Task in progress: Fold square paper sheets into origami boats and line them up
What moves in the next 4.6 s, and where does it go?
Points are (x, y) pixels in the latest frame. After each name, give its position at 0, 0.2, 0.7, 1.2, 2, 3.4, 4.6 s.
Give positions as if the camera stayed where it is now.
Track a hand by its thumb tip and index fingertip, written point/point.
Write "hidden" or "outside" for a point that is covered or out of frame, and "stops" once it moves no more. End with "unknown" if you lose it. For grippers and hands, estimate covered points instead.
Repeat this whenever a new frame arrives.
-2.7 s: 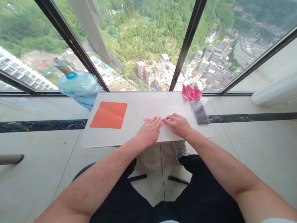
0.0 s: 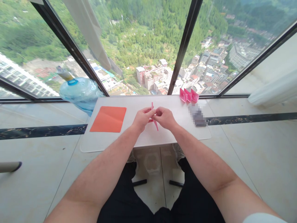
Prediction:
left hand: (158, 110)/(157, 110) (156, 109)/(157, 110) (155, 109)/(156, 111) (153, 115)/(156, 116) (151, 117)/(153, 117) (153, 115)/(154, 113) (155, 111)/(156, 110)
right hand: (152, 116)/(155, 116) (152, 114)/(155, 115) (153, 112)/(155, 114) (157, 114)/(156, 116) (157, 116)/(155, 113) (158, 112)/(155, 112) (156, 110)/(157, 109)

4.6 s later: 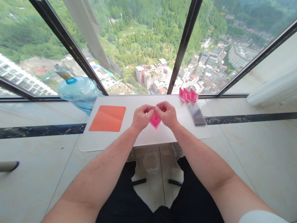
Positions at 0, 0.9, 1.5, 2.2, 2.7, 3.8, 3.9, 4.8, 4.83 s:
pink folded origami paper: (155, 120) (150, 113) (153, 115) (155, 117) (154, 117) (152, 117) (152, 116) (153, 111) (153, 111)
left hand: (154, 110)/(155, 109) (147, 107)/(149, 105) (153, 110)/(153, 109) (153, 112)/(155, 111) (152, 110)/(153, 112) (151, 109)/(149, 111) (150, 108)/(149, 111) (149, 108)/(149, 105) (148, 108)/(149, 105)
right hand: (156, 109)/(156, 108) (155, 115)/(155, 117) (155, 107)/(155, 112) (156, 110)/(156, 111) (155, 111)/(155, 112) (155, 117)/(156, 119) (155, 115)/(156, 117) (157, 109)/(155, 106) (157, 109)/(155, 106)

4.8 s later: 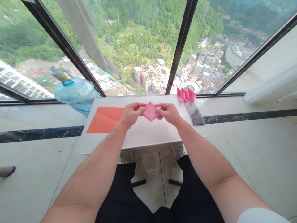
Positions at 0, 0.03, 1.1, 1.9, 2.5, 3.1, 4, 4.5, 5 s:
pink folded origami paper: (150, 111) (150, 112) (149, 113) (149, 114) (149, 116) (149, 117) (149, 114) (157, 114) (153, 107)
left hand: (146, 109)/(147, 106) (146, 109)/(146, 106) (148, 107)/(148, 108) (150, 107)/(147, 108) (150, 109)/(149, 106) (149, 109)/(147, 108) (146, 108)/(145, 107) (151, 115)/(152, 113) (149, 112)/(147, 111)
right hand: (155, 110)/(153, 107) (155, 110)/(153, 107) (152, 111)/(153, 114) (153, 112)/(154, 115) (153, 113)/(153, 116) (153, 114)/(152, 117) (154, 111)/(155, 111) (156, 107)/(157, 104) (153, 108)/(156, 108)

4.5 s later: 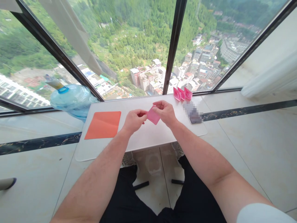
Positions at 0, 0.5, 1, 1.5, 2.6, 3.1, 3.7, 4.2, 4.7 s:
pink folded origami paper: (154, 115) (149, 108) (145, 107) (149, 109) (142, 108) (145, 108) (145, 109) (146, 108) (150, 109)
left hand: (148, 117)/(149, 115) (146, 114)/(144, 113) (147, 112)/(144, 112) (151, 114)/(149, 115) (146, 112)/(143, 111) (148, 112)/(146, 111) (149, 112)/(147, 111) (150, 112)/(148, 110) (153, 113)/(151, 110)
right hand: (153, 108)/(153, 105) (150, 109)/(153, 109) (149, 110)/(152, 111) (149, 112)/(152, 112) (149, 110)/(148, 104) (152, 110)/(149, 104) (152, 112)/(148, 99) (150, 109)/(152, 111) (147, 112)/(150, 111)

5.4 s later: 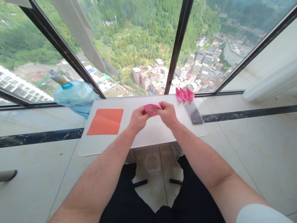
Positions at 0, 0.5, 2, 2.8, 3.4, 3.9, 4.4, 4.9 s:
pink folded origami paper: (152, 110) (148, 106) (146, 111) (147, 112) (148, 114) (150, 114) (150, 114) (147, 111)

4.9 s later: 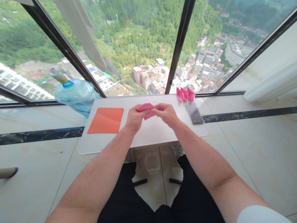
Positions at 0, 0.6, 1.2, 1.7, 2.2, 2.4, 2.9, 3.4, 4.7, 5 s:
pink folded origami paper: (147, 110) (147, 110) (149, 108) (151, 108) (152, 109) (153, 109) (153, 108) (152, 108) (149, 112) (151, 112)
left hand: (152, 110)/(149, 108) (151, 109)/(148, 106) (142, 108)/(143, 104) (145, 109)/(143, 106) (147, 110)/(144, 108) (147, 109)/(143, 108) (147, 107)/(142, 109) (145, 107)/(139, 106) (152, 111)/(147, 108) (153, 112)/(147, 107)
right hand: (151, 110)/(152, 110) (151, 108)/(152, 108) (156, 110)/(155, 105) (159, 109)/(159, 107) (160, 109)/(161, 107) (160, 108)/(161, 107) (161, 104)/(164, 107) (158, 105)/(163, 103) (153, 111)/(154, 104) (153, 111)/(155, 105)

